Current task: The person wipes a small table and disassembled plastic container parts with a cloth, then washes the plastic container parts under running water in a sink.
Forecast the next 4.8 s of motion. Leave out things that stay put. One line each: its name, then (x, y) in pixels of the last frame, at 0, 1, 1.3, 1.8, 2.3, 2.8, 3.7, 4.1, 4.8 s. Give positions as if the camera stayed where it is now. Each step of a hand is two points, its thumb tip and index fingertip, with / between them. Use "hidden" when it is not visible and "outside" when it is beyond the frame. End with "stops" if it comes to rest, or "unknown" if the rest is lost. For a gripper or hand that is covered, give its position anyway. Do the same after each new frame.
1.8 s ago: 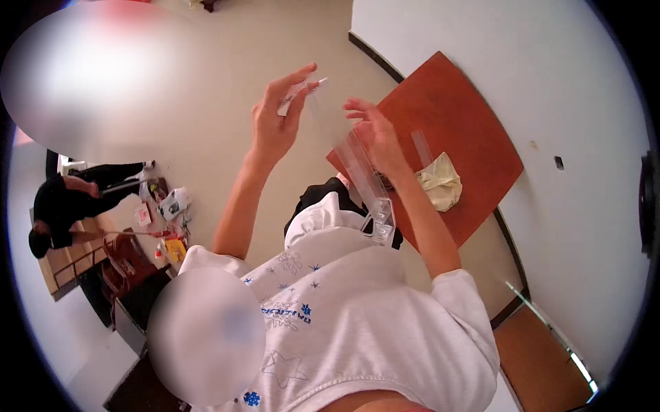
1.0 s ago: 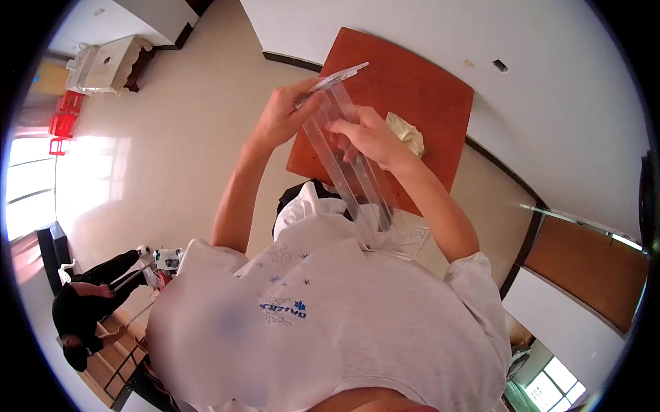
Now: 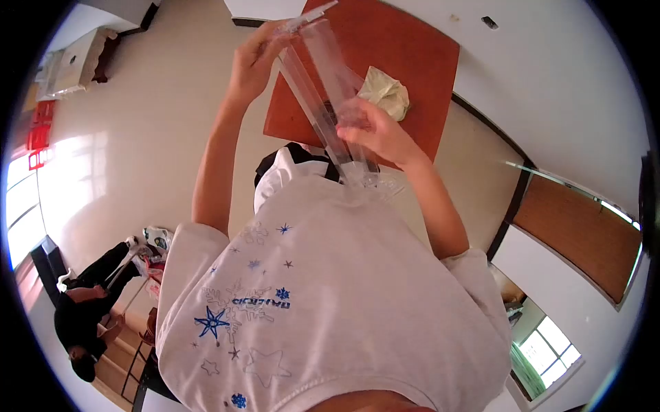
long clear plastic strip: (311, 108) (409, 92) (321, 42) (324, 71) (393, 86) (427, 132) (435, 122) (453, 110) (378, 110)
long clear plastic strip: (338, 93) (422, 121) (379, 106) (360, 98) (353, 104) stops
clear plastic end cap: (371, 183) (340, 141) (305, 133) (291, 126) (308, 127) (335, 126) (349, 132) (356, 129) (298, 76)
clear plastic end cap: (304, 19) (530, 142) outside (467, 56) (510, 123) (530, 228) (546, 212) (550, 166) (301, 129)
left hand: (286, 38)/(294, 27) (343, 122)/(350, 109) (299, 109)/(310, 106) (280, 106)/(293, 106) (301, 99)/(309, 83) (332, 100)/(345, 96) (348, 102)/(361, 105) (349, 99)/(362, 101) (322, 91)/(316, 67)
right hand: (342, 126)/(341, 108) (389, 114)/(409, 102) (374, 110)/(382, 104) (363, 113)/(372, 99) (379, 107)/(382, 57) (365, 102)/(384, 101) (400, 96)/(403, 99) (432, 86)/(426, 91) (390, 114)/(405, 99)

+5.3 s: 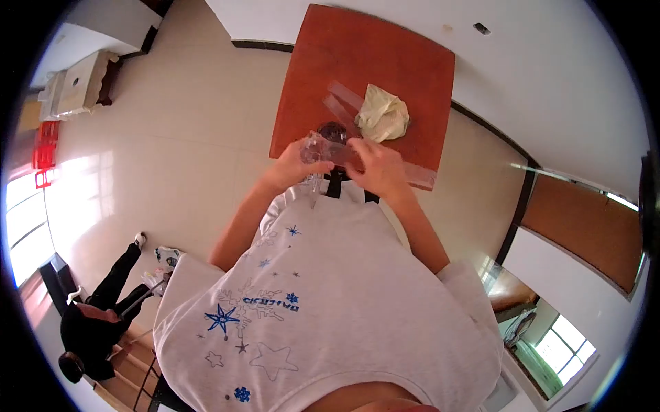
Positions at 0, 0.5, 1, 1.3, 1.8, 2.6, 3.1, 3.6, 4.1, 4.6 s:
long clear plastic strip: (376, 165) (385, 172) (376, 130) (380, 126) (400, 122) (520, 292) (579, 270) (584, 253) (591, 250) (612, 245)
long clear plastic strip: (345, 118) (345, 118) (345, 118) (345, 118) (411, 120) (518, 291) (578, 270) (582, 253) (588, 250) (609, 245)
long clear plastic strip: (351, 99) (351, 99) (351, 99) (351, 99) (403, 120) (520, 292) (580, 270) (583, 253) (590, 250) (610, 245)
clear plastic end cap: (312, 150) (313, 156) (281, 184) (238, 188) (351, 152) (540, 225) (577, 223) (595, 234) (600, 227) (614, 225)
clear plastic end cap: (313, 179) (313, 176) (281, 186) (239, 190) (351, 154) (540, 225) (577, 223) (595, 234) (600, 227) (614, 225)
brown wooden door: (585, 229) (585, 229) (585, 229) (585, 229) (585, 229) (585, 229) (585, 229) (585, 229) (603, 256) (601, 282)
left hand: (330, 167)/(330, 149) (327, 171)/(326, 154) (290, 203)/(296, 186) (241, 196)/(249, 177) (327, 154)/(330, 137) (528, 216)/(522, 214) (564, 218)/(565, 217) (587, 232)/(588, 230) (591, 228)/(592, 228) (609, 222)/(608, 226)
right hand: (352, 162)/(358, 142) (341, 167)/(347, 150) (354, 118)/(364, 104) (358, 114)/(357, 105) (407, 123)/(413, 117) (524, 290)/(523, 290) (581, 273)/(581, 272) (586, 253)/(585, 251) (592, 251)/(591, 251) (612, 246)/(611, 248)

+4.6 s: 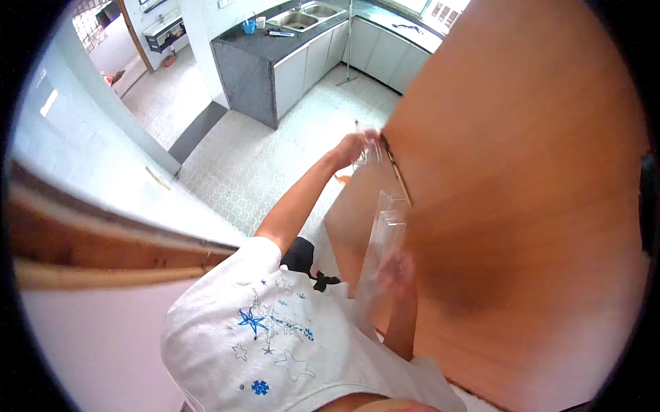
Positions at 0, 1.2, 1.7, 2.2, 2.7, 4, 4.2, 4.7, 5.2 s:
long clear plastic strip: (382, 257) (351, 32) (292, 41) (292, 24) (315, 14) (315, 18) (315, 18) (313, 18) (293, 17)
long clear plastic strip: (382, 257) (352, 36) (291, 46) (283, 44) stops
long clear plastic strip: (382, 257) (352, 34) (290, 46) (283, 46) stops
clear plastic end cap: (367, 146) (283, 82) (269, 63) (266, 55) stops
clear plastic end cap: (367, 146) (283, 82) (269, 63) (266, 55) stops
left hand: (366, 147)/(379, 139) (285, 68)/(286, 73) (267, 52)/(262, 58) (274, 41)/(271, 46) (314, 12)/(313, 15) (310, 19)/(311, 20) (305, 19)/(308, 19) (310, 17)/(308, 18) (294, 17)/(293, 18)
right hand: (380, 273)/(389, 264) (348, 32)/(351, 33) (290, 41)/(289, 41) (283, 24)/(284, 23) (306, 7)/(306, 7) (318, 15)/(317, 18) (322, 16)/(320, 19) (318, 16)/(316, 18) (309, 18)/(307, 21)

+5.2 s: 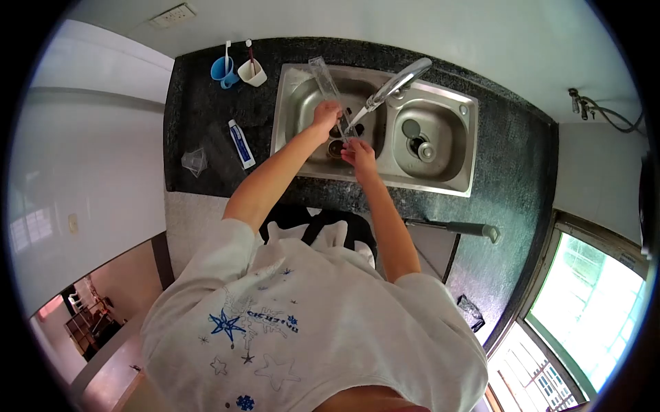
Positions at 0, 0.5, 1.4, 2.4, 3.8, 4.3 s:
long clear plastic strip: (333, 103) (334, 96) (363, 142) (368, 148) (363, 194) (371, 192)
long clear plastic strip: (227, 165) (227, 165) (227, 165) (227, 165) (276, 150) (345, 156)
left hand: (337, 105)/(336, 103) (339, 119)/(335, 114) (336, 103)/(339, 106) (258, 163)/(243, 158) (297, 167)/(285, 158) (350, 165)/(344, 157)
right hand: (352, 140)/(349, 139) (351, 126)/(350, 126) (385, 185)/(379, 165) (395, 157)/(393, 156) (400, 186)/(390, 199) (409, 190)/(404, 197)

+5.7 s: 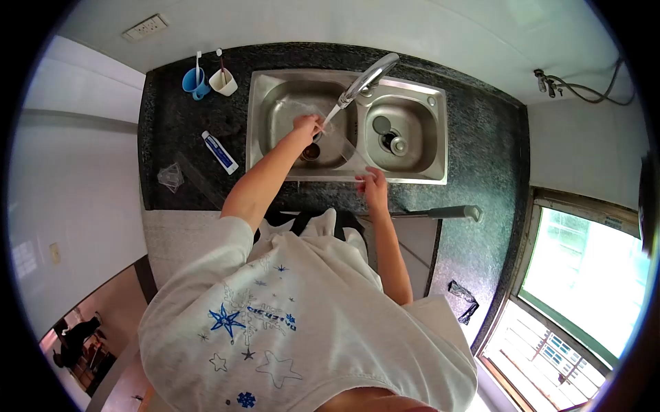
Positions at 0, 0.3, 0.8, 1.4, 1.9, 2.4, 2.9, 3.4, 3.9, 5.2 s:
long clear plastic strip: (334, 138) (302, 113) (294, 121) (336, 141) (341, 135) (288, 111) (314, 151) (327, 194) (342, 194) (331, 191)
long clear plastic strip: (200, 180) (200, 180) (200, 180) (200, 180) (200, 180) (200, 180) (200, 180) (200, 180) (200, 180) (331, 143)
left hand: (318, 117)/(319, 118) (321, 128)/(317, 127) (272, 106)/(263, 101) (325, 125)/(334, 130) (314, 108)/(320, 111) (287, 107)/(292, 108) (273, 137)/(271, 137) (282, 194)/(280, 187) (260, 187)/(248, 183) (326, 137)/(328, 139)
right hand: (364, 175)/(364, 167) (332, 135)/(330, 136) (333, 134)/(329, 132) (364, 159)/(364, 153) (377, 170)/(374, 157) (314, 137)/(324, 123) (355, 152)/(357, 152) (375, 191)/(378, 188) (385, 191)/(387, 194) (366, 183)/(363, 172)

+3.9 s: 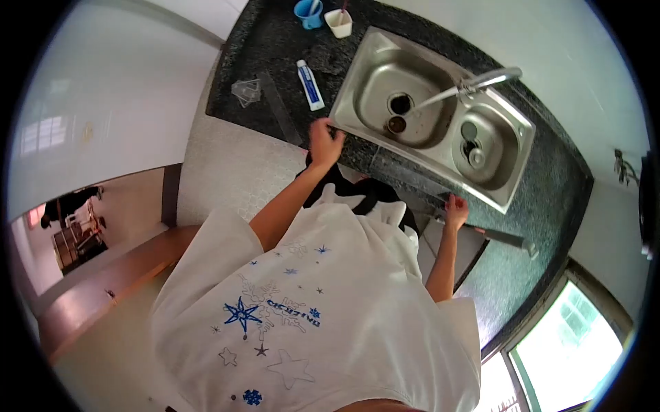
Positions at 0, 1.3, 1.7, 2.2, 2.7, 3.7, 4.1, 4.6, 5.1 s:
long clear plastic strip: (279, 107) (426, 125) (431, 113) (377, 63) (395, 86) (420, 117) (407, 95) (391, 80) (395, 84)
left hand: (341, 134)/(331, 125) (421, 117)/(423, 119) (428, 109)/(429, 110) (392, 77)/(385, 73) (374, 62)/(360, 45) (419, 85)/(421, 91) (395, 61)/(395, 68) (372, 57)/(369, 60) (373, 63)/(368, 61)
right hand: (452, 194)/(452, 197) (450, 175)/(449, 163) (454, 164)/(453, 154) (418, 98)/(416, 97) (427, 112)/(427, 112) (459, 162)/(464, 155) (452, 144)/(458, 138) (440, 112)/(440, 113) (445, 109)/(443, 107)

